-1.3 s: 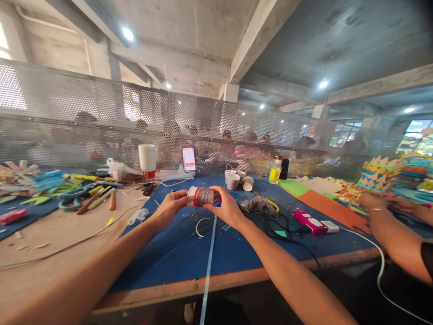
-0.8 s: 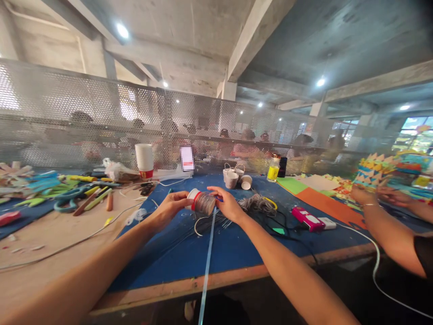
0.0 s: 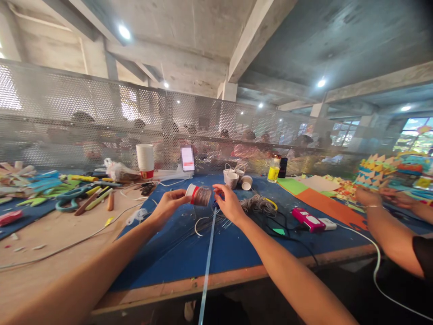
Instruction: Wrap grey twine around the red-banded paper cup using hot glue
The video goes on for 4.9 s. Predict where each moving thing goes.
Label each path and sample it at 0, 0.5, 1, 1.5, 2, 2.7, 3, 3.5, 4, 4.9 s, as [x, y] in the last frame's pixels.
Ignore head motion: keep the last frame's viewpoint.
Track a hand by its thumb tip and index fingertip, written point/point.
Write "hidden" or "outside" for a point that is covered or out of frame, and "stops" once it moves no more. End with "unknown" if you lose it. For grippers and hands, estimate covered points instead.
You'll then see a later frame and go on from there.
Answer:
red-banded paper cup wrapped in twine: [199, 196] [198, 194] [189, 187] stops
blue hot glue gun: [216, 204] [216, 204] [216, 204] [216, 204] [219, 194] [212, 187] [210, 192] [206, 195] stops
left hand: [194, 196]/[196, 197] [193, 195]/[195, 196] [186, 190]/[187, 189] [186, 189]/[186, 189] [186, 190]/[187, 190] [187, 191]/[188, 191] [187, 192]/[189, 191] stops
right hand: [216, 195]/[213, 187] [214, 193]/[212, 193] [211, 208]/[197, 210] [226, 205]/[223, 198] [226, 199]/[226, 194] [212, 193]/[212, 194] [207, 198]/[207, 198] [204, 204]/[208, 204] stops

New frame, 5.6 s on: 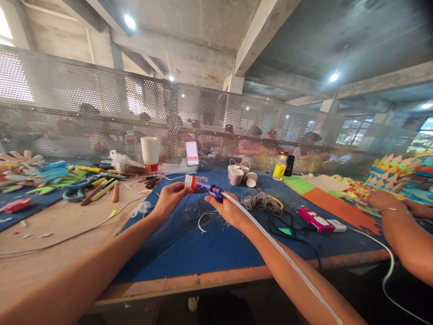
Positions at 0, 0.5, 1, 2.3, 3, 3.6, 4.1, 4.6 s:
blue hot glue gun: [213, 191] [213, 191] [212, 191] [209, 194] [212, 192] [214, 191] [215, 189] [223, 184]
right hand: [207, 198]/[212, 199] [207, 198]/[211, 200] [206, 200]/[210, 199] [205, 202]/[210, 203] [207, 200]/[211, 200] [208, 197]/[212, 199] [209, 196]/[214, 198] [220, 189]/[226, 187]

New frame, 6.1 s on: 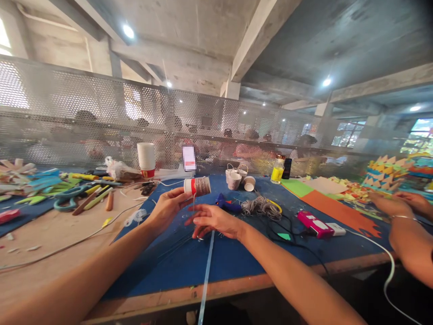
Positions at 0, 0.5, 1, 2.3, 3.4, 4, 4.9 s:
red-banded paper cup wrapped in twine: [198, 187] [200, 197] [203, 205] [205, 207] [205, 209] [206, 209] [201, 196]
grey twine strand: [194, 208] [204, 205] [208, 200] [212, 198] [213, 199] [214, 200] [194, 214]
left hand: [192, 193]/[194, 190] [197, 199]/[200, 197] [201, 205]/[205, 206] [201, 206]/[205, 208] [201, 206]/[203, 209] [200, 206]/[203, 208] [194, 195]/[197, 197]
right hand: [195, 222]/[187, 212] [205, 204]/[205, 206] [210, 197]/[210, 200] [214, 197]/[214, 199] [213, 198]/[213, 201] [214, 199]/[214, 202] [208, 203]/[213, 192]

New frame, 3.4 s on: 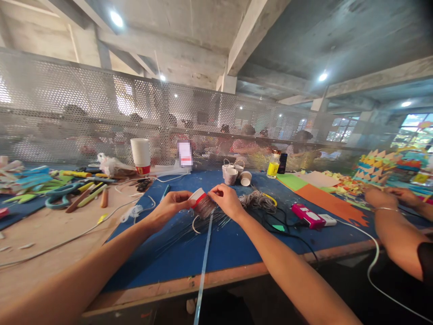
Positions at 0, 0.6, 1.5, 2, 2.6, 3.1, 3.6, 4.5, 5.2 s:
red-banded paper cup wrapped in twine: [202, 203] [202, 203] [197, 191] [197, 193] [192, 188] [184, 183] [185, 183] stops
blue hot glue gun: [215, 197] [215, 197] [215, 197] [215, 197] [215, 197] [215, 197] [217, 196] [220, 179] [207, 190]
grey twine strand: [208, 193] [210, 194] [189, 208] stops
left hand: [197, 201]/[200, 203] [196, 201]/[199, 203] [190, 190]/[194, 192] [191, 191]/[192, 195] [186, 189]/[188, 189] [181, 184]/[181, 186] [181, 185]/[182, 186] [184, 186]/[182, 188] [185, 187]/[186, 186]
right hand: [209, 193]/[210, 196] [210, 194]/[211, 197] [204, 197]/[209, 187] [214, 196]/[210, 184] [210, 193]/[207, 192] [220, 191]/[217, 189] [223, 201]/[225, 196] [216, 184]/[217, 181] [204, 197]/[207, 195]

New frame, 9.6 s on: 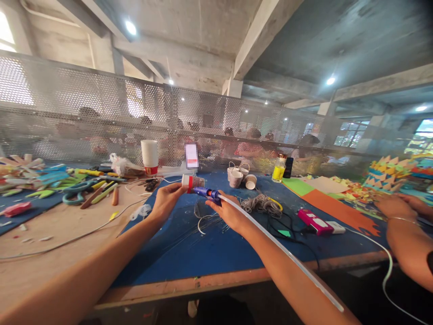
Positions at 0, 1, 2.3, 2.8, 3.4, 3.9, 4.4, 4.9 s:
red-banded paper cup wrapped in twine: [194, 184] [195, 185] [193, 186] [200, 187] [201, 190] [205, 198] [207, 204] [208, 206]
blue hot glue gun: [210, 194] [213, 192] [222, 196] stops
grey twine strand: [196, 209] [196, 209] hidden hidden [207, 202] [213, 196] [215, 192] [217, 191]
left hand: [190, 186]/[191, 187] [191, 187]/[193, 187] [188, 185]/[189, 189] [194, 189]/[197, 188] [197, 191]/[199, 191] [200, 197]/[203, 198] [202, 201]/[204, 205] [203, 203]/[205, 206]
right hand: [207, 202]/[214, 198] [209, 199]/[215, 198] [228, 203]/[230, 195] [225, 201]/[223, 191] [206, 205]/[205, 207] [214, 196]/[214, 196] [218, 189]/[217, 191] [219, 189]/[218, 191]

